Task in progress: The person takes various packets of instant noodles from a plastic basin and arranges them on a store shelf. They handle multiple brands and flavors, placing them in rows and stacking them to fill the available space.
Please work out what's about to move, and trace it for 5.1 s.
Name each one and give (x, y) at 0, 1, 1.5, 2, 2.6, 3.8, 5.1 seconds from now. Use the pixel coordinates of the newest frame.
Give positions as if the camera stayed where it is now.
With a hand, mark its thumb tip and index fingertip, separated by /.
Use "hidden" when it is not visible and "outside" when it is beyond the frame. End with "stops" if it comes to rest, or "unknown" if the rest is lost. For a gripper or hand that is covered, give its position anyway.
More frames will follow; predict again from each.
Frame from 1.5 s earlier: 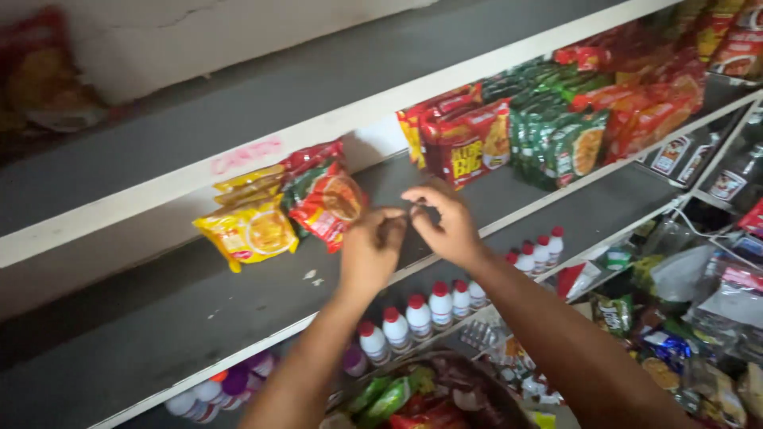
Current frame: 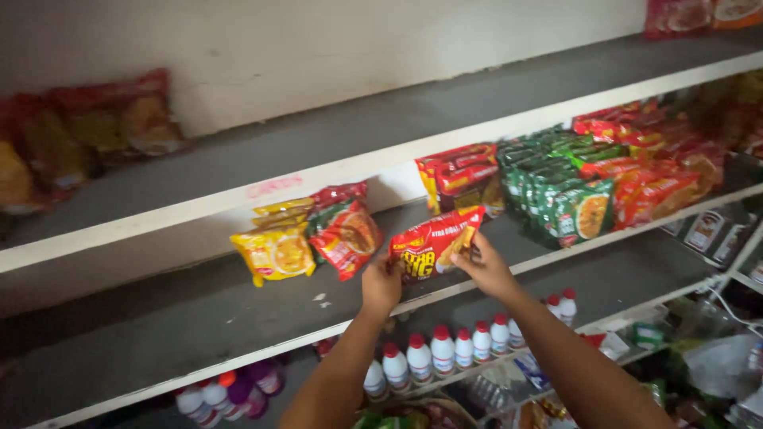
red Xtra Big noodle packet: (435, 244) outside (65, 90) (94, 123) (77, 123) (95, 117) (95, 117)
dark red Xtra Big noodle packet: (470, 185) (470, 185) (470, 185) (470, 185) (470, 185) (470, 185) (473, 216)
left hand: (401, 262)/(398, 256) outside outside (23, 112)/outside (61, 166)/(59, 142) (46, 139)/(46, 114) (471, 245)/(445, 224)
right hand: (454, 254)/(464, 224) (69, 89)/(85, 58) (100, 87)/(111, 64) (139, 122)/(144, 106) (130, 185)/(107, 146) (71, 153)/(71, 138) (476, 261)/(494, 231)

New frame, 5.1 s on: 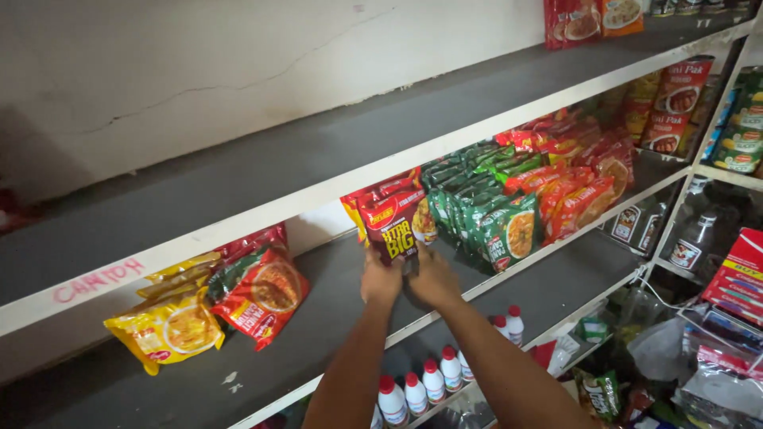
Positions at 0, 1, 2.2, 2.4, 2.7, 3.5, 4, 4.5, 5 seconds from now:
dark red Xtra Big noodle packet: (399, 226) (367, 289) outside outside outside outside outside outside outside
left hand: (400, 258)/(372, 239) (337, 317)/(334, 321) outside outside outside outside outside outside (66, 412)/(47, 392)
right hand: (407, 275)/(422, 239) (397, 298)/(401, 239) outside outside outside outside outside outside (73, 401)/(80, 394)

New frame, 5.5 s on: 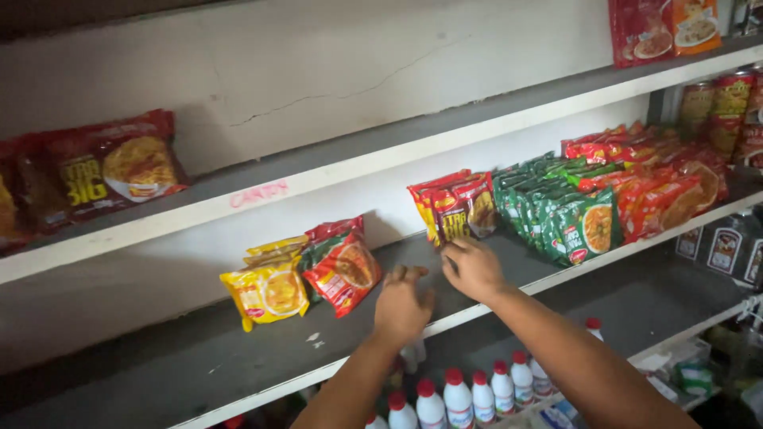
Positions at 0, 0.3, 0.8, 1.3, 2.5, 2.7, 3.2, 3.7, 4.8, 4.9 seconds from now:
dark red Xtra Big noodle packets: (465, 211) (465, 211) (472, 205) (470, 212) (456, 260) (455, 285) (378, 315) (342, 325) (48, 164) (59, 172)
yellow and red Xtra Big noodle packet: (424, 203) (424, 203) (424, 203) (448, 184) (424, 220) (425, 236) (354, 268) (339, 263) stops
left hand: (429, 292)/(424, 269) (451, 275)/(439, 253) (465, 242)/(419, 225) (473, 227)/(422, 203) (456, 270)/(426, 243) (455, 298)/(437, 254) (367, 324)/(344, 310) (321, 337)/(314, 339) outside outside
right hand: (445, 262)/(448, 257) (475, 250)/(478, 247) (485, 250)/(471, 222) (480, 240)/(473, 214) (471, 259)/(490, 214) (468, 283)/(467, 241) (390, 320)/(405, 278) (359, 326)/(369, 285) (78, 162)/(84, 102) (96, 170)/(97, 117)

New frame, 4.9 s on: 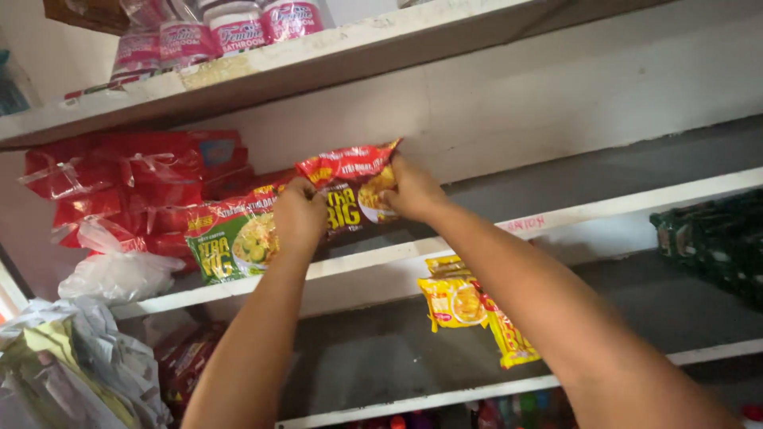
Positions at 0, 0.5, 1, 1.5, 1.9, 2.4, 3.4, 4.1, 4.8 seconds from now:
dark red Xtra Big noodle packets: (349, 191) (352, 200) (353, 194) (356, 192) (355, 176) stops
yellow and red Xtra Big noodle packet: (510, 336) (510, 336) (510, 336) (510, 336) (510, 336) (533, 318) (518, 320) (341, 191) (338, 193)
left hand: (324, 192)/(313, 194) (325, 204)/(315, 179) (348, 235)/(351, 208) (347, 228)/(346, 214) (402, 271)/(402, 263) (525, 348)/(491, 323) (470, 324)/(466, 323) (300, 201)/(306, 189) (339, 229)/(336, 197)
right hand: (382, 194)/(386, 157) (381, 206)/(394, 162) (389, 219)/(367, 210) (384, 219)/(382, 215) (455, 263)/(450, 254) (566, 332)/(580, 310) (551, 341)/(565, 333) (376, 197)/(389, 184) (364, 222)/(342, 211)

